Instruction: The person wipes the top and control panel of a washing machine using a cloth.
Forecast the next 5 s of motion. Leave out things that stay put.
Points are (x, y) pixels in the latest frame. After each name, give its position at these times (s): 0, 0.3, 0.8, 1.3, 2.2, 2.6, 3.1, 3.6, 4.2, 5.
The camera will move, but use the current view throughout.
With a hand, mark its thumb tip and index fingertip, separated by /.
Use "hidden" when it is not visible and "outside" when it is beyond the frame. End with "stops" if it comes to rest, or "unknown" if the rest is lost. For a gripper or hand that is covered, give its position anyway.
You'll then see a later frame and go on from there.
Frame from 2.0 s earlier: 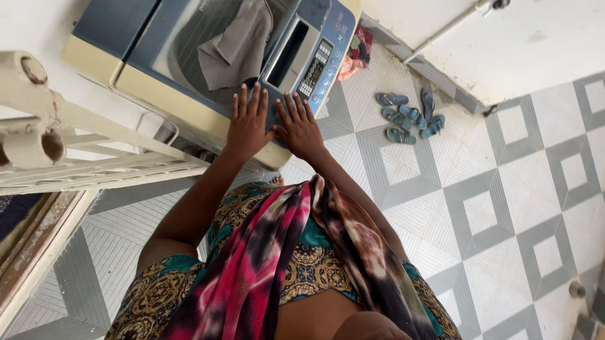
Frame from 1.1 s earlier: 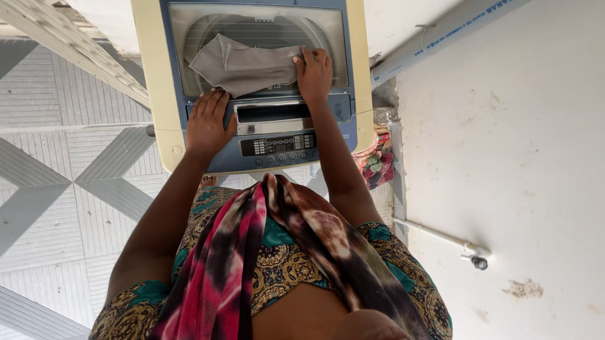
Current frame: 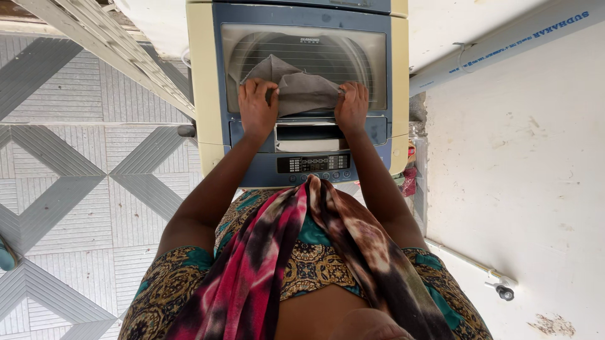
grey cleaning cloth: (295, 88) (291, 87) (310, 95) (326, 88) (229, 54) (184, 60) (173, 110) (224, 123) (284, 127) (453, 145)
left hand: (276, 92)/(274, 88) (268, 86)/(268, 84) (269, 103)/(271, 96) (276, 56)/(264, 44) (214, 118)/(193, 109) (212, 115)/(184, 107) (216, 122)/(184, 109) (247, 146)/(221, 130) (286, 145)/(269, 129) (377, 160)/(373, 140)
right hand: (343, 91)/(343, 86) (344, 92)/(343, 84) (354, 85)/(356, 78) (345, 33)/(356, 15) (223, 76)/(221, 43) (176, 80)/(175, 43) (189, 133)/(168, 114) (225, 150)/(209, 123) (262, 146)/(256, 116) (399, 144)/(420, 121)

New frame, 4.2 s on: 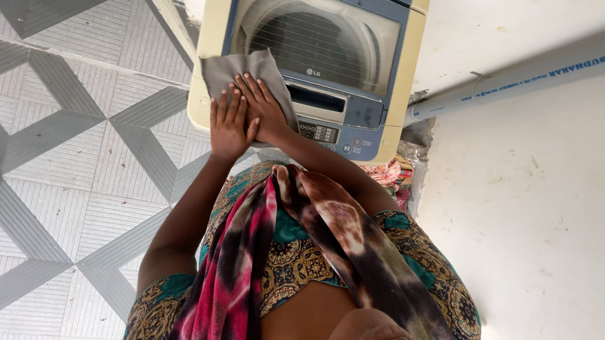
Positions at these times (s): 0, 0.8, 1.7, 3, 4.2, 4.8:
grey cleaning cloth: (248, 93) (394, 135) (267, 103) (385, 113) (241, 92) (288, 101)
left hand: (257, 118)/(243, 98) (346, 152)/(348, 131) (254, 93)/(248, 71) (282, 97)/(265, 75) (204, 84)/(202, 64) (280, 101)/(269, 78)
right hand: (234, 115)/(232, 83) (373, 141)/(399, 122) (247, 133)/(244, 98) (360, 113)/(388, 91) (218, 123)/(213, 89) (273, 112)/(280, 84)

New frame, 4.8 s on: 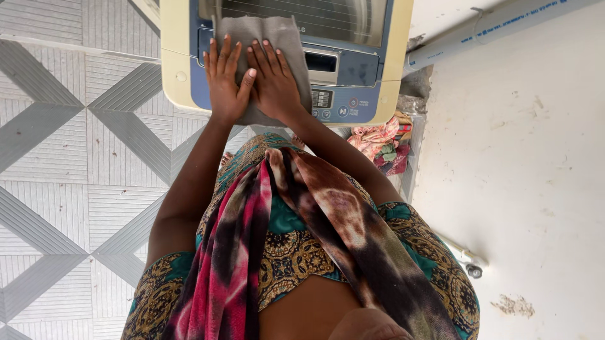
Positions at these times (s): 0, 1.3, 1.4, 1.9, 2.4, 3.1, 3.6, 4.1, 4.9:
grey cleaning cloth: (263, 68) (306, 85) (290, 82) (244, 53) (296, 56) (373, 77) (376, 21) outside outside
left hand: (254, 69)/(238, 43) (282, 122)/(273, 76) (270, 120)/(255, 76) (248, 92)/(218, 60) (259, 84)/(228, 54) (343, 100)/(331, 66) (361, 63)/(346, 26) (356, 57)/(338, 20) (351, 46)/(327, 6)
right hand: (248, 83)/(252, 49) (284, 102)/(300, 69) (266, 104)/(276, 70) (217, 79)/(214, 45) (269, 67)/(290, 31) (354, 88)/(381, 65) (357, 31)/outside outside (344, 3)/outside

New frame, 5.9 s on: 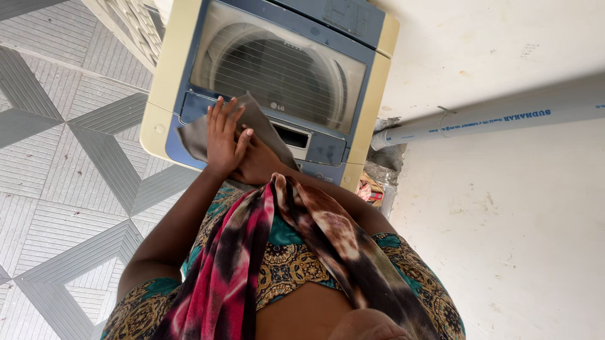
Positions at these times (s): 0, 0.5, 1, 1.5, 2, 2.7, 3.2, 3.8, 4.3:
grey cleaning cloth: (236, 137) (198, 89) (228, 24) (269, 6) (372, 70) (253, 43) (294, 23) (373, 81) (278, 54)
left hand: (252, 129)/(242, 108) (211, 105)/(201, 85) (242, 78)/(226, 48) (247, 72)/(228, 38) (249, 80)/(232, 48) (249, 77)/(231, 46) (249, 77)/(229, 45) (254, 79)/(237, 48) (252, 81)/(235, 51)
right hand: (227, 172)/(221, 143) (185, 114)/(172, 86) (200, 33)/(203, 3) outside (360, 54)/(381, 48) (231, 52)/(237, 25) outside (364, 62)/(384, 58) (250, 54)/(268, 29)

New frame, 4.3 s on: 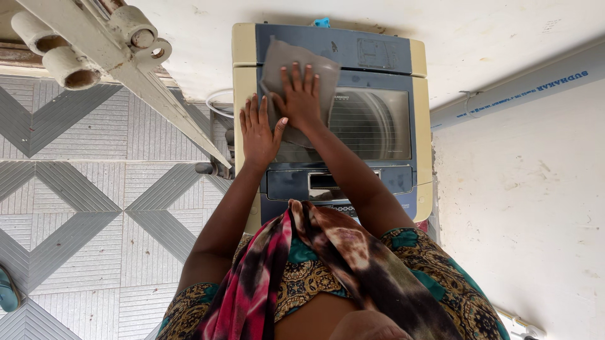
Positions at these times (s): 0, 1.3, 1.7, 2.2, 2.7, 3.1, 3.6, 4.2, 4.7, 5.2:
grey cleaning cloth: (299, 87) (376, 68) (379, 73) (288, 55) (297, 49) (385, 57) (406, 73) (320, 56) (260, 52) (258, 81)
right hand: (273, 95)/(284, 68) (357, 47)/(371, 32) (368, 54)/(388, 44) (262, 53)/(274, 27) (273, 38)/(283, 14) (368, 39)/(384, 24) (412, 55)/(430, 52) (294, 45)/(313, 24) (232, 54)/(238, 24) (242, 105)/(235, 76)

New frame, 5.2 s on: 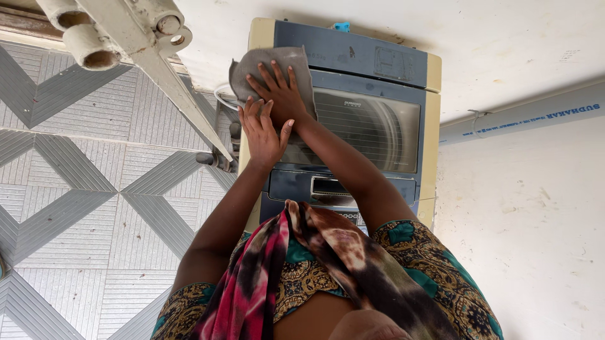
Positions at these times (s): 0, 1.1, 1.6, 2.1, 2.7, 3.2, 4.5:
grey cleaning cloth: (272, 85) (285, 50) (359, 61) (378, 84) (290, 53) (275, 52) (268, 58)
right hand: (254, 107)/(250, 78) (284, 50)/(268, 13) (343, 63)/(354, 30) (353, 74)/(384, 54) (279, 58)/(287, 23) (277, 64)/(261, 29) (246, 73)/(244, 40)

